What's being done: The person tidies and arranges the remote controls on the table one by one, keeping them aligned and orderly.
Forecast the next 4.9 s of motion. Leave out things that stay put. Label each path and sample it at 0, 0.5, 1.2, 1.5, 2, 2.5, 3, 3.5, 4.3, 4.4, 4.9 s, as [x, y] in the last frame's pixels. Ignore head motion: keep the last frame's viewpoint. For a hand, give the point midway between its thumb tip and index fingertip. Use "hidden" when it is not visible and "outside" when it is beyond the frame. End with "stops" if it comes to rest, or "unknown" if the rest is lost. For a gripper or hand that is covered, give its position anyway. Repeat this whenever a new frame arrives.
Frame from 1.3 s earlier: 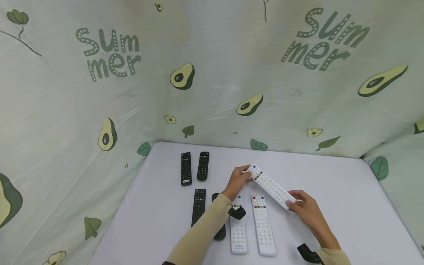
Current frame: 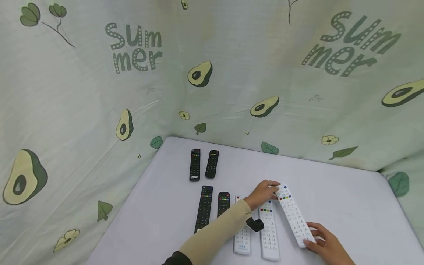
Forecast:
white remote control: [294, 216] [301, 230] [298, 230] [310, 227] stops
left hand: [284, 188] [294, 200] [296, 204] [295, 199] [268, 175] [235, 160] [217, 153] [212, 152] stops
right hand: [308, 236] [304, 250] [306, 248] [306, 232] [283, 209] [254, 198] [235, 185] [223, 180] [216, 174] stops

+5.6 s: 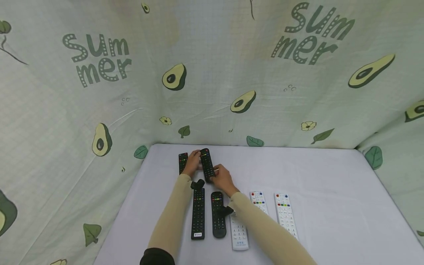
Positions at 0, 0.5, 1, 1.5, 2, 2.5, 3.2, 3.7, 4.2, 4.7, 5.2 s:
rounded black remote control: [207, 165] [221, 166] [237, 170] [253, 180] [268, 192] [284, 203] [305, 217] [310, 222] stops
left hand: [200, 152] [211, 152] [227, 156] [242, 166] [255, 177] [270, 187] [293, 194] [304, 200] [309, 203] [294, 192] [261, 173]
right hand: [213, 175] [230, 176] [249, 181] [268, 190] [287, 203] [304, 214] [322, 232] [325, 239] [327, 240] [327, 228] [300, 205]

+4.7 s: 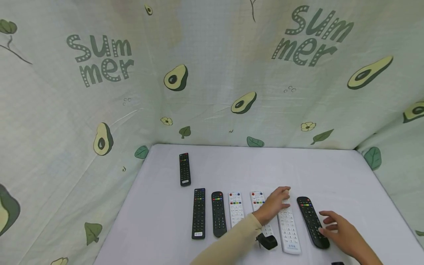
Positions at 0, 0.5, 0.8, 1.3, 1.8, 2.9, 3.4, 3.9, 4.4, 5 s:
rectangular black remote control with white sticker: [185, 169] [185, 169] [185, 169] [185, 169] [185, 169] [185, 169] [188, 168] [187, 169] [188, 169] [197, 166]
left hand: [294, 192] [262, 173] [243, 167] [214, 159] [191, 156] [172, 156] [174, 156] [173, 155] [171, 157] [175, 157]
right hand: [326, 228] [300, 205] [277, 198] [245, 189] [220, 185] [192, 180] [189, 180] [191, 182] [193, 180] [206, 173]

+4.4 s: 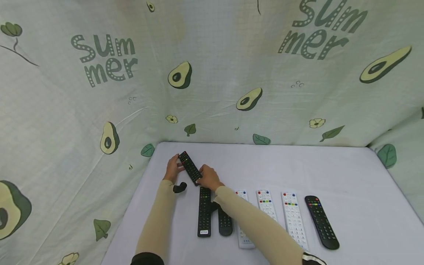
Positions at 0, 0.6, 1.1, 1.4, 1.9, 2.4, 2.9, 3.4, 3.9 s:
rectangular black remote control with white sticker: [191, 169] [199, 165] [215, 166] [226, 170] [245, 178] [268, 187] [295, 198] [316, 209] [331, 216]
left hand: [176, 156] [180, 155] [195, 159] [204, 164] [222, 170] [244, 175] [270, 183] [290, 189] [307, 192]
right hand: [199, 179] [211, 172] [231, 170] [244, 174] [265, 183] [292, 194] [319, 207] [341, 222] [354, 232]

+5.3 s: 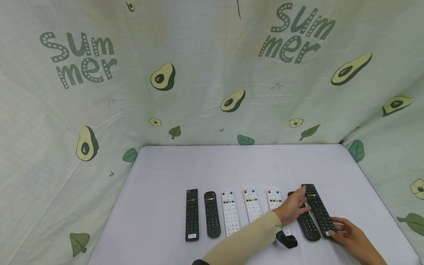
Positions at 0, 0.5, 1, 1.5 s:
left hand: [310, 191] [300, 186] [271, 175] unknown

